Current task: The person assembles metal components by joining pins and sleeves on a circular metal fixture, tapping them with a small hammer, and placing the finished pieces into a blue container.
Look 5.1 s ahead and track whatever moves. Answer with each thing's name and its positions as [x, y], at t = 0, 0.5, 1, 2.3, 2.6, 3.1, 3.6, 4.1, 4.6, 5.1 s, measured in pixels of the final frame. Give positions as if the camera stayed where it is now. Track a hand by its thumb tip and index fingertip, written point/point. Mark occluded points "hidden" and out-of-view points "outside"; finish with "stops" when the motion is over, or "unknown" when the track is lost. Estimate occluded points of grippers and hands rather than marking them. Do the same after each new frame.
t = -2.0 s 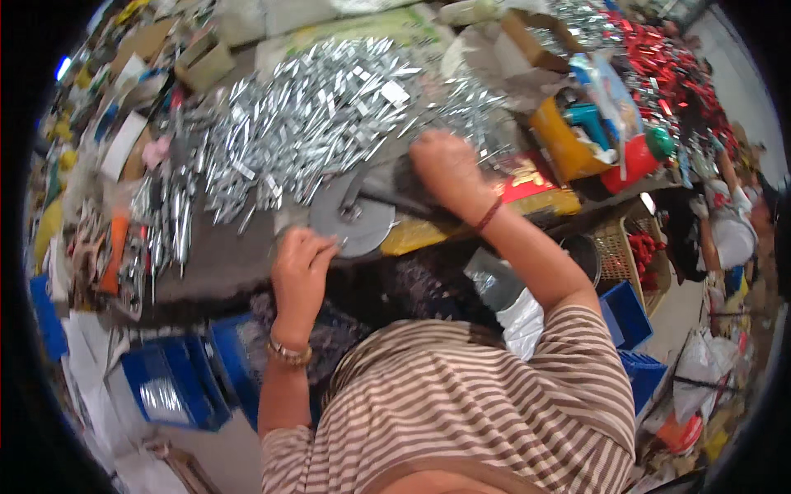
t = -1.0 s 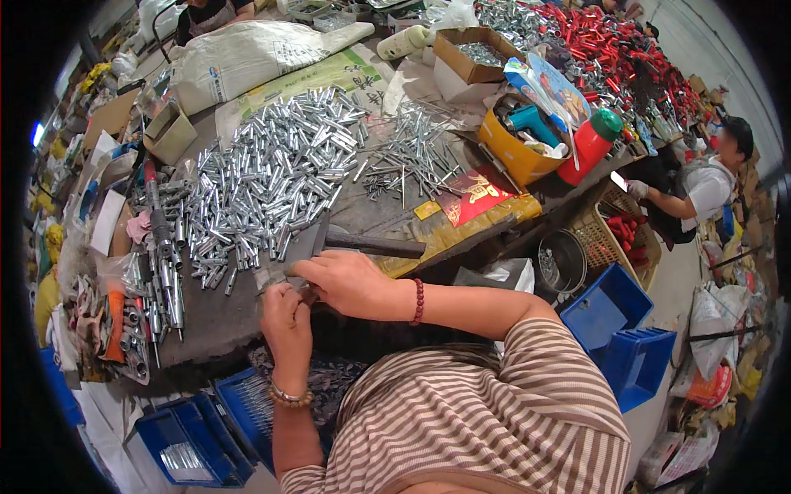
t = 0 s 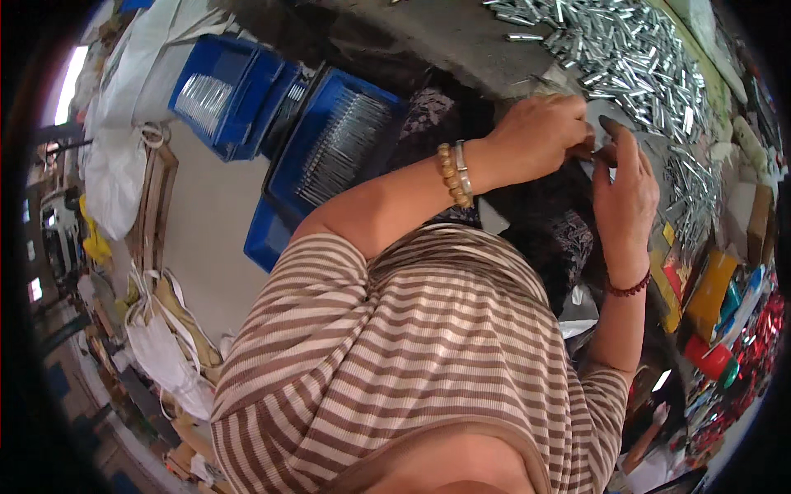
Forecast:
small hammer: hidden hidden hidden hidden hidden [643, 165] [630, 175] [656, 189] [634, 182] [642, 161]
silver sleeve with thin rod attached: hidden hidden [604, 142] hidden hidden [589, 157] [584, 154] [587, 155] [582, 150] [596, 154]
left hand: [575, 145]/[577, 141] [574, 140]/[582, 141] [574, 140]/[586, 141] [595, 150]/[596, 151] [596, 151]/[597, 152] [575, 149]/[576, 142] [565, 145]/[572, 140] [564, 142]/[574, 137] [568, 148]/[574, 142] [567, 143]/[594, 146]
right hand: [606, 157]/[607, 127] [606, 157]/[611, 134] [605, 161]/[616, 134] [620, 162]/[631, 137] [645, 181]/[656, 165] [636, 195]/[652, 178] [621, 211]/[622, 189] [633, 217]/[645, 202] [620, 215]/[620, 187] [625, 189]/[635, 174]

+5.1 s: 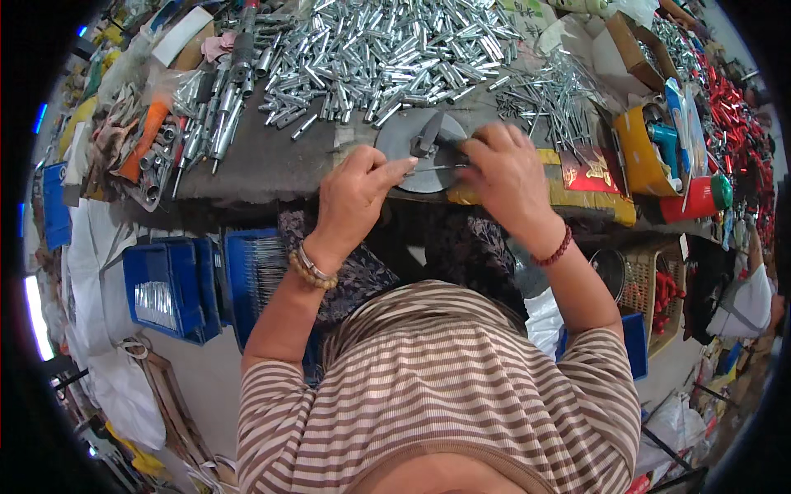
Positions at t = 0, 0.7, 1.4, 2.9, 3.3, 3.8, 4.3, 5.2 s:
small hammer: [450, 144] [450, 146] [455, 162] [407, 171] stops
silver sleeve with thin rod attached: [423, 169] [426, 174] [416, 180] [368, 196] [261, 321] hidden hidden hidden
left hand: [397, 182]/[415, 165] [394, 183]/[414, 167] [399, 186]/[396, 177] [366, 207]/[341, 184] [267, 322]/[255, 323] [267, 323]/[262, 324] [306, 314]/[304, 302] [313, 311]/[299, 281]
right hand: [471, 171]/[466, 153] [463, 185]/[467, 174] [481, 192]/[464, 169] [424, 230]/[422, 196] [445, 180]/[443, 154] [450, 177]/[449, 153] [450, 176]/[449, 152] [452, 182]/[449, 168]

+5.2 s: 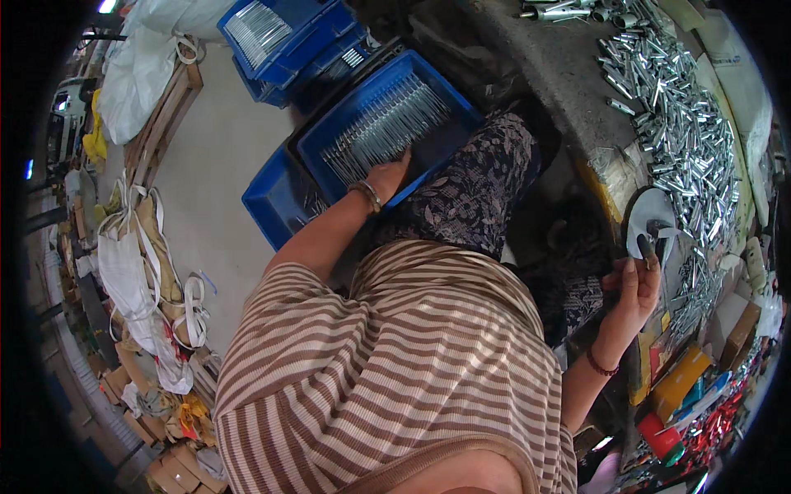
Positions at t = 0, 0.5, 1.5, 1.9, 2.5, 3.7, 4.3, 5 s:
left hand: [389, 178]/[407, 144] [392, 172]/[404, 141] [399, 170]/[405, 150] [401, 165]/[401, 151] [392, 170]/[402, 146] [398, 167]/[401, 143] [388, 174]/[401, 140] [406, 155]/[395, 157]

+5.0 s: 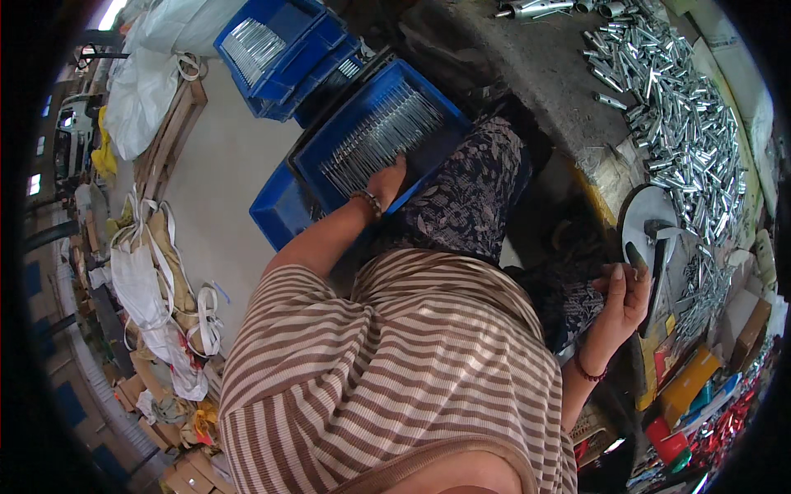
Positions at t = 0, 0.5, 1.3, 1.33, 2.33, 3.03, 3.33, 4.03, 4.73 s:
left hand: [404, 163]/[395, 165] [398, 169]/[396, 151] [396, 173]/[393, 174] [395, 174]/[393, 172] [386, 187]/[392, 171] [382, 175]/[382, 178] [385, 178]/[383, 180] [554, 203]/[555, 190] [584, 54]/[576, 53]
right hand: [618, 269]/[628, 254] [618, 271]/[627, 257] [588, 270]/[595, 257] [591, 268]/[596, 258] [624, 269]/[632, 253] [598, 266]/[598, 257] [600, 261]/[601, 254] [585, 200]/[554, 185] unknown

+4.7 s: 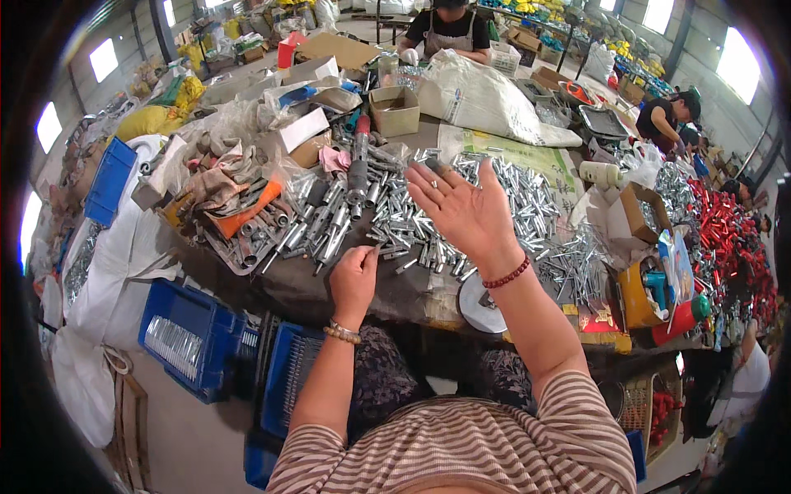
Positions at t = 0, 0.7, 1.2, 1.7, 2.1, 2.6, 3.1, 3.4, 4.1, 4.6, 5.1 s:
silver metal sleeve: hidden hidden hidden hidden hidden hidden hidden hidden hidden [392, 261] [442, 290]
left hand: [374, 250]/[370, 251] [378, 254]/[375, 256] [380, 257]/[375, 261] [374, 259]/[371, 262] [374, 260]/[370, 263] [374, 253]/[370, 257] [366, 260]/[361, 263] [359, 251]/[354, 256] [366, 261]/[361, 263] [398, 264]/[392, 259] [444, 288]/[442, 280]
right hand: [484, 160]/[430, 167] [444, 195]/[418, 204] [362, 322]/[353, 335] [399, 200]/[406, 196] [395, 133]/[385, 137] [494, 276]/[481, 277] [523, 322]/[507, 322] [530, 325]/[515, 326] [562, 291]/[571, 276] [503, 324]/[507, 315] [499, 325]/[501, 318]

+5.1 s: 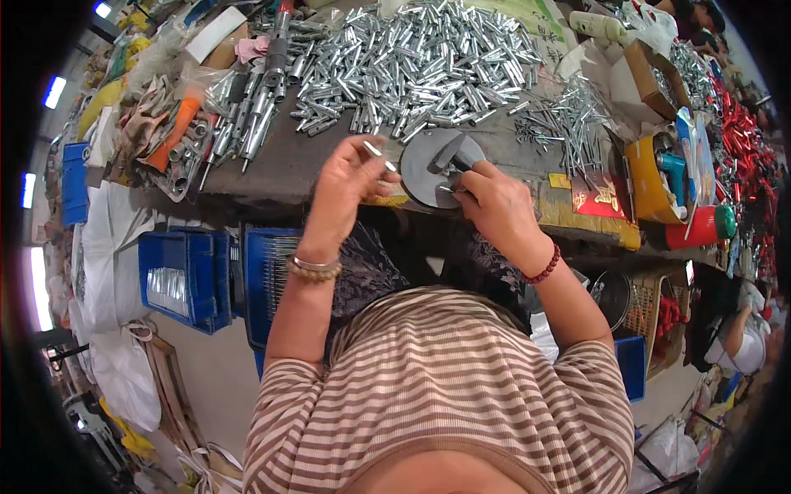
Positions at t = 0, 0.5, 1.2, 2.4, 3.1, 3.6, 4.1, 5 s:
small hammer: [462, 165] [462, 165] [462, 165] [462, 165] [462, 165] [462, 165] [480, 167] [468, 163]
silver metal sleeve: [379, 157] [420, 181] [425, 188] stops
left hand: [380, 154]/[380, 145] [414, 186]/[409, 177] [416, 191]/[418, 182] stops
right hand: [462, 196]/[464, 187] [464, 189]/[464, 183] [454, 195]/[450, 189] [507, 156]/[515, 148] [444, 182]/[434, 149] [437, 188]/[424, 169] [498, 190]/[494, 167] [477, 198]/[480, 184]

